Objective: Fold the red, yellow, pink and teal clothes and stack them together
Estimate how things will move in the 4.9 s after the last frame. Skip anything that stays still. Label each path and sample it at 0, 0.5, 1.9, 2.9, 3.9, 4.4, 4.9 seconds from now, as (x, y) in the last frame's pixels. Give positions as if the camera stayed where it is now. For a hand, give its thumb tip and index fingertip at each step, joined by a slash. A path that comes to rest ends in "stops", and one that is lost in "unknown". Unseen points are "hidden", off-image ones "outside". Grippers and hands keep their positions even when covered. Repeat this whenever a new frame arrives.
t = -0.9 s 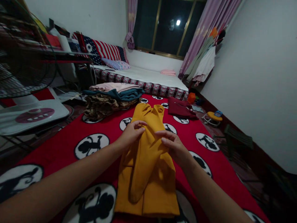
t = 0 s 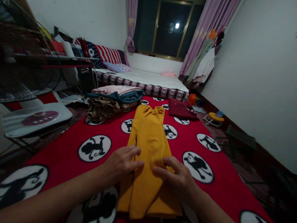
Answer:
yellow buttoned top: (150, 154) (151, 153) (150, 139) (151, 148) (150, 152) (150, 149) (148, 151)
left hand: (136, 163)/(144, 164) (145, 147)/(141, 148) (162, 137)/(162, 130) (163, 137)/(160, 124) (142, 138)/(148, 135) (130, 175)/(135, 182) (116, 169)/(121, 174)
right hand: (163, 173)/(154, 169) (158, 146)/(157, 145) unknown

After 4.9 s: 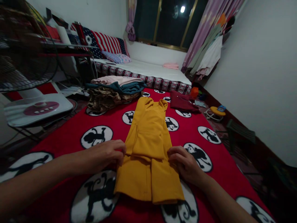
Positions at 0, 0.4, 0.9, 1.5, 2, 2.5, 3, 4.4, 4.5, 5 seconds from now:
yellow buttoned top: (149, 141) (150, 141) (154, 134) (151, 129) (150, 134) (149, 134) (149, 133) (163, 118) (164, 117) (162, 116)
left hand: (118, 157)/(123, 162) (130, 147)/(140, 148) (140, 127)/(138, 130) (136, 137)/(136, 130) (153, 123)/(154, 116) (151, 116)/(149, 110) (149, 115)/(149, 111) (140, 128)/(149, 127) (142, 123)/(150, 123) (163, 131)/(163, 123)
right hand: (178, 161)/(169, 160) (164, 156)/(156, 146) (164, 129)/(160, 131) (167, 137)/(166, 130) (154, 120)/(153, 114) (155, 115)/(158, 110) (157, 114)/(159, 110) (187, 139)/(180, 129) (190, 131)/(184, 125) (166, 127)/(167, 120)

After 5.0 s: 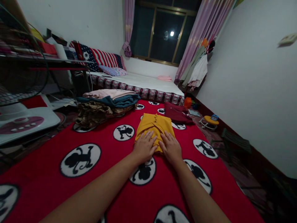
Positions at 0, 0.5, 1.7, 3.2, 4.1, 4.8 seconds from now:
yellow buttoned top: (155, 130) (155, 131) (156, 131) (168, 117) (160, 142) (157, 143)
left hand: (157, 147)/(157, 138) (157, 146)/(157, 137) (141, 132)/(145, 130) (145, 119)/(145, 119) (154, 133)/(154, 128) (148, 130)/(147, 121)
right hand: (160, 142)/(161, 135) (162, 141)/(161, 136) (139, 121)/(146, 121) (183, 115)/(180, 117) (165, 134)/(161, 130) (152, 118)/(154, 114)

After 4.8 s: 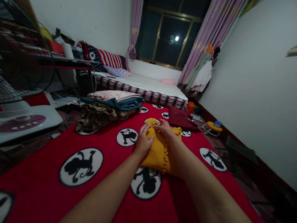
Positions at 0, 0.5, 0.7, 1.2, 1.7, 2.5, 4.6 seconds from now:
yellow buttoned top: (161, 151) (161, 149) (161, 150) (161, 147) (162, 146) (164, 147) (170, 149)
left hand: (153, 136)/(153, 126) (154, 135)/(155, 127) (156, 137)/(154, 129) (157, 139)/(155, 130) (151, 149)/(147, 136) (148, 149)/(151, 140) (156, 147)/(159, 139)
right hand: (157, 123)/(159, 118) (151, 128)/(149, 124) (153, 129)/(150, 125) (167, 138)/(166, 132) (176, 148)/(185, 142) (178, 140)/(184, 136) (165, 134)/(166, 133)

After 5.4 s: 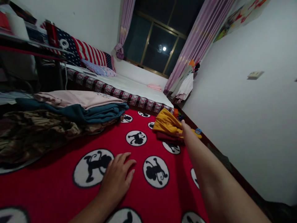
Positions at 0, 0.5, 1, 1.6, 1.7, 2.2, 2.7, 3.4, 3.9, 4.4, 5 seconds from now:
yellow buttoned top: (166, 138) (168, 122) (171, 125) (173, 129) (174, 128) (171, 127) (174, 128) (175, 132) stops
pale pink printed sweatshirt: (81, 98) (81, 98) (81, 98) (81, 98) (81, 98) (81, 98) (81, 98) (81, 98) (89, 98) (83, 98) (64, 79)
left hand: (131, 168)/(136, 163) (130, 169)/(136, 163) (131, 169)/(136, 163) (131, 169)/(136, 163) (131, 169)/(136, 163) (131, 168)/(136, 163) (132, 167)/(136, 163) (126, 169)/(132, 160) (84, 95)/(83, 89) (88, 103)/(75, 103) (141, 111)/(136, 110)

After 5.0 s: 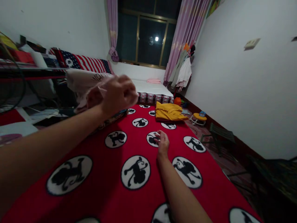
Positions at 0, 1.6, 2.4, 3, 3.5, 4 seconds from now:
pale pink printed sweatshirt: (93, 88) hidden (185, 121) (157, 131) (135, 161) (142, 154)
left hand: (133, 96)/(131, 97) (125, 149)/(126, 145) (123, 148)/(125, 143) (123, 147)/(124, 140) (111, 140)/(116, 137) (138, 154)/(141, 151)

